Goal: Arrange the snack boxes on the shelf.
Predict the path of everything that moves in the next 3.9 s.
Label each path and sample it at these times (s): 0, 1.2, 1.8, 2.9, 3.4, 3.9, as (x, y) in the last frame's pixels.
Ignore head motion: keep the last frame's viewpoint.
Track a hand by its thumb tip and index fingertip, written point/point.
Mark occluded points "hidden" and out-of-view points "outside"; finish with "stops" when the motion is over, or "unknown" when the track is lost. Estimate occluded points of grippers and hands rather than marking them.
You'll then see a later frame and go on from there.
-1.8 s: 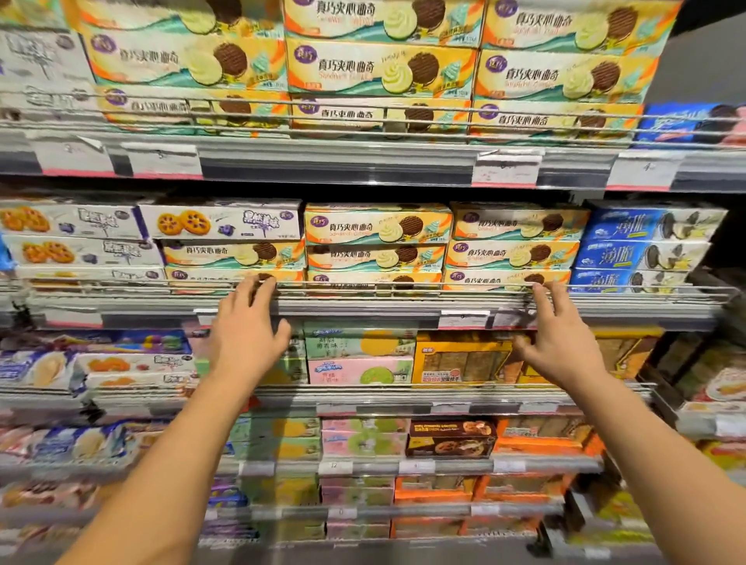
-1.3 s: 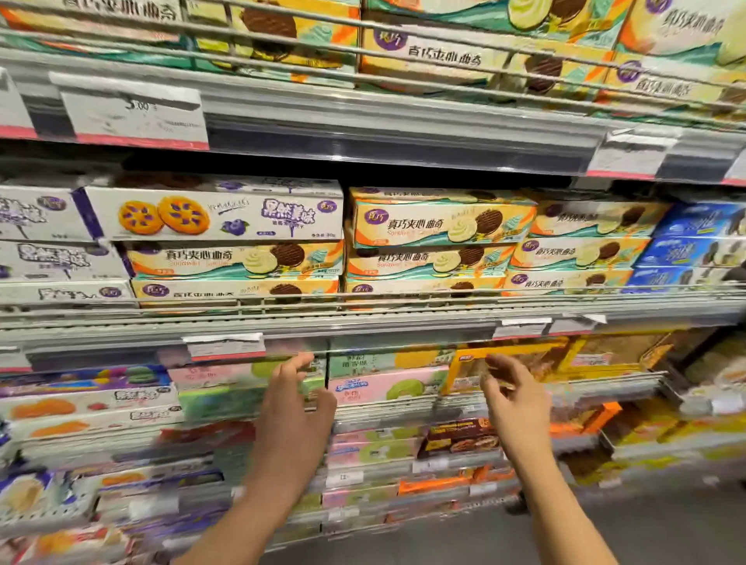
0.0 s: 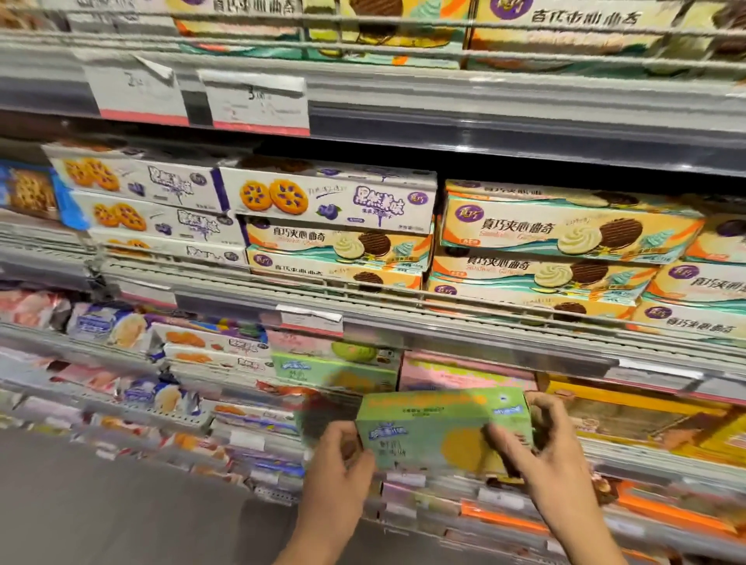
green biscuit box: (443, 431) (348, 435) (458, 417) (382, 358) (327, 349) (323, 347)
pink biscuit box: (332, 348) (295, 358) (257, 436) (339, 423) (300, 412) (294, 413)
left hand: (368, 456)/(368, 440) (286, 386)/(265, 347) (256, 418)/(250, 391) (343, 415)/(335, 388) (306, 398)/(296, 370) (296, 386)/(290, 371)
right hand: (490, 433)/(512, 407) (372, 408)/(397, 381) (508, 426)/(518, 401) (429, 379)/(449, 370) (380, 390)/(392, 357) (375, 390)/(399, 348)

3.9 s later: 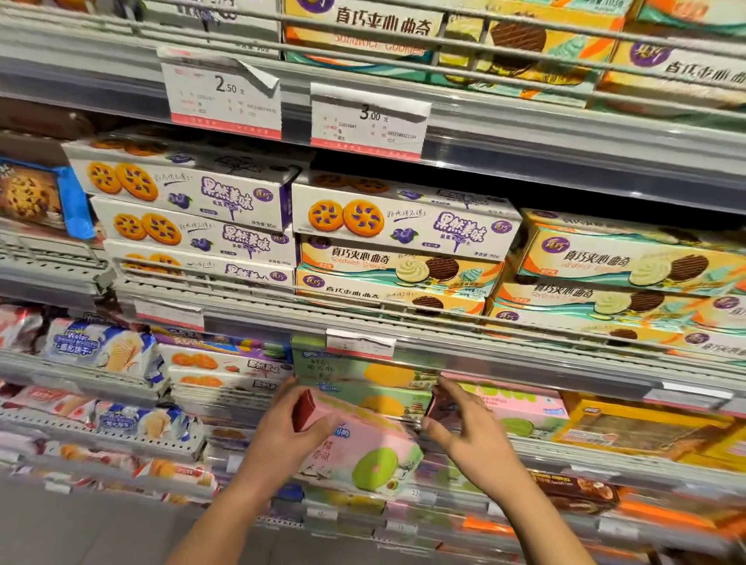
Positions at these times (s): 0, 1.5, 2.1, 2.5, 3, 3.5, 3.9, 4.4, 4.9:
pink biscuit box: (356, 448) (593, 445) (546, 420) (537, 407) (523, 397) (521, 396) (500, 395) stops
left hand: (343, 416)/(328, 398) (488, 451)/(478, 393) (473, 444)/(459, 389) (484, 442)/(468, 385) (486, 422)/(458, 371) (490, 422)/(467, 374) (465, 422)/(463, 393) (345, 378)/(345, 339) (278, 345)/(270, 285)
right hand: (422, 416)/(439, 370) (650, 489)/(675, 451) (600, 450)/(638, 433) (594, 440)/(624, 411) (582, 426)/(604, 392) (572, 427)/(599, 389) (574, 441)/(600, 398) (486, 394)/(503, 338) (477, 383)/(505, 329)

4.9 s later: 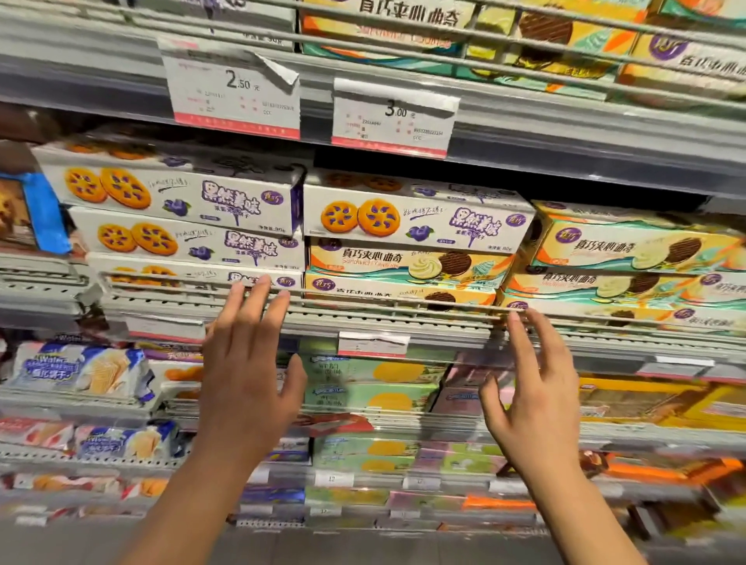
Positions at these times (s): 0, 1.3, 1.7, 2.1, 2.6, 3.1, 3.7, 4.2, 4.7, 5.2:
white blueberry cookie box: (416, 215) (416, 215) (422, 257) (510, 232) (517, 165) (573, 17) outside hidden hidden outside
yellow sandwich cookie box: hidden outside outside outside outside outside outside (5, 156) (48, 214) (50, 215)
left hand: (292, 352)/(279, 291) (303, 339)/(286, 289) (217, 231)/(214, 170) (255, 221)/(234, 183) (223, 144)/(242, 101) outside outside (34, 112)/(15, 10) (63, 193)/(29, 84) (57, 185)/(23, 78)
right hand: (492, 373)/(516, 318) (485, 252)/(488, 209) (522, 296)/(525, 238) (594, 307)/(622, 232) (601, 242)/(650, 151) (666, 160)/outside (714, 126)/outside outside unknown

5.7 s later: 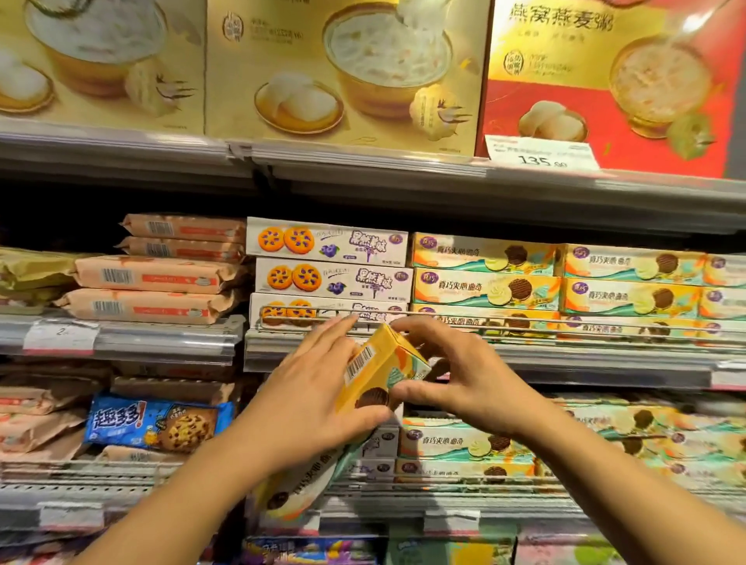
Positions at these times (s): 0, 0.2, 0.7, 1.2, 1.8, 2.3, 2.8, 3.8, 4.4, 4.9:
yellow sandwich cookie box: (340, 422) (399, 395) (447, 388) (447, 384) (448, 386) (467, 397) (484, 458) (475, 420) (468, 414) (483, 410)
left hand: (392, 414)/(371, 350) (383, 346)/(370, 308) (274, 234)/(252, 225) (293, 241)/(270, 232) (287, 268)/(279, 257) (301, 360)/(297, 342) (407, 504)/(387, 462) (448, 462)/(407, 433) (437, 461)/(390, 425) (498, 430)/(481, 396)
right hand: (391, 388)/(388, 328) (449, 361)/(444, 316) (502, 359)/(495, 322) (506, 351)/(497, 319) (506, 351)/(496, 319) (534, 387)/(532, 358) (557, 485)/(573, 460) (550, 445)/(565, 422) (540, 455)/(552, 409) (585, 416)/(589, 391)

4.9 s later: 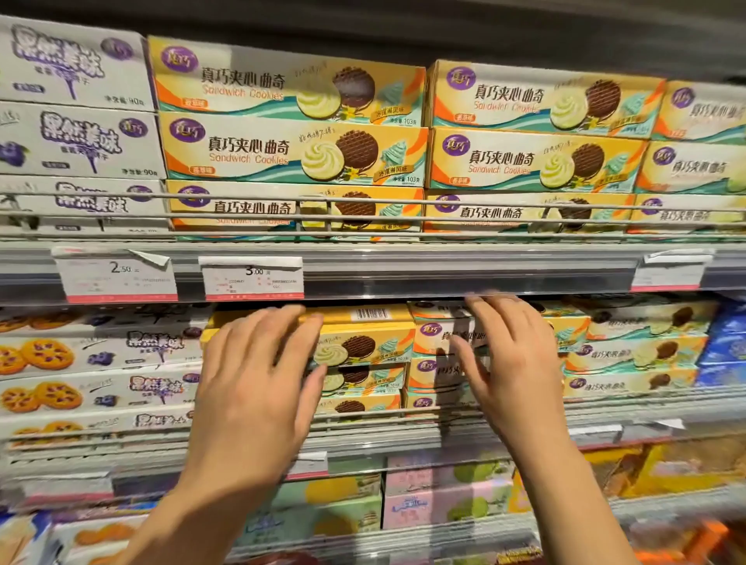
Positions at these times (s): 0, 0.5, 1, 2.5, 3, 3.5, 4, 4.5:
blue-purple macaron box: hidden hidden hidden (21, 533) outside outside outside outside
left hand: (318, 367)/(306, 319) (339, 355)/(326, 322) (339, 344)/(327, 311) (77, 510)/(66, 476) outside outside outside outside
right hand: (461, 335)/(475, 302) (450, 335)/(456, 313) (452, 338)/(456, 312) (280, 495)/(306, 428) (271, 505)/(303, 433) outside outside outside

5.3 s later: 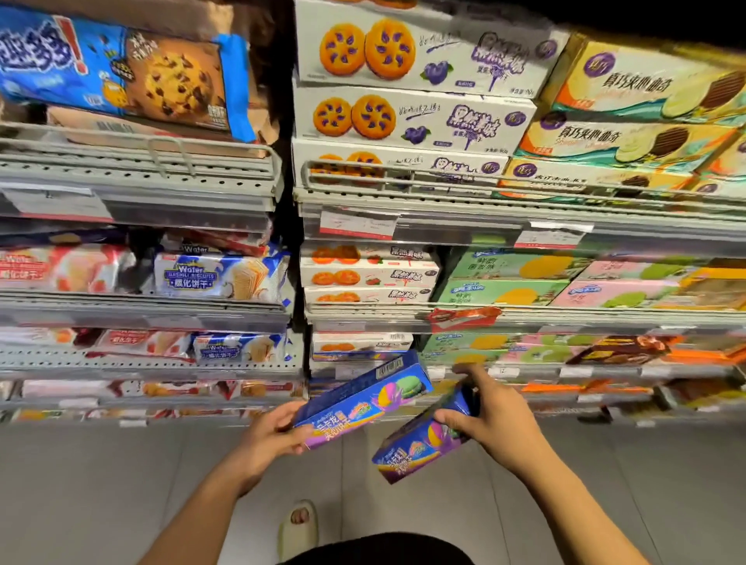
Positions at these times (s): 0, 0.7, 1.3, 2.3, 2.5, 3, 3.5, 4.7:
blue-purple macaron box: (425, 437) (440, 439) (487, 417) (462, 422) (453, 429) (488, 443) (487, 448) (495, 453)
blue-purple macaron box: (361, 402) (415, 416) (467, 400) (441, 405) (432, 410) (464, 424) (466, 430) (472, 432)
white strawberry cookie box: (361, 343) (361, 343) (359, 342) (344, 363) (320, 303) (362, 264) (371, 258) (364, 258)
left hand: (318, 435)/(313, 410) (359, 455)/(355, 427) (331, 349)/(325, 338) (295, 382)/(289, 347) (250, 346)/(252, 308) (302, 269)/(288, 233) (311, 247)/(298, 252) (307, 300)/(301, 271)
right hand: (432, 415)/(450, 373) (447, 425)/(453, 387) (489, 417)/(503, 374) (469, 418)/(474, 380) (459, 423)/(464, 384) (490, 440)/(500, 401) (494, 446)/(504, 404) (501, 449)/(510, 410)

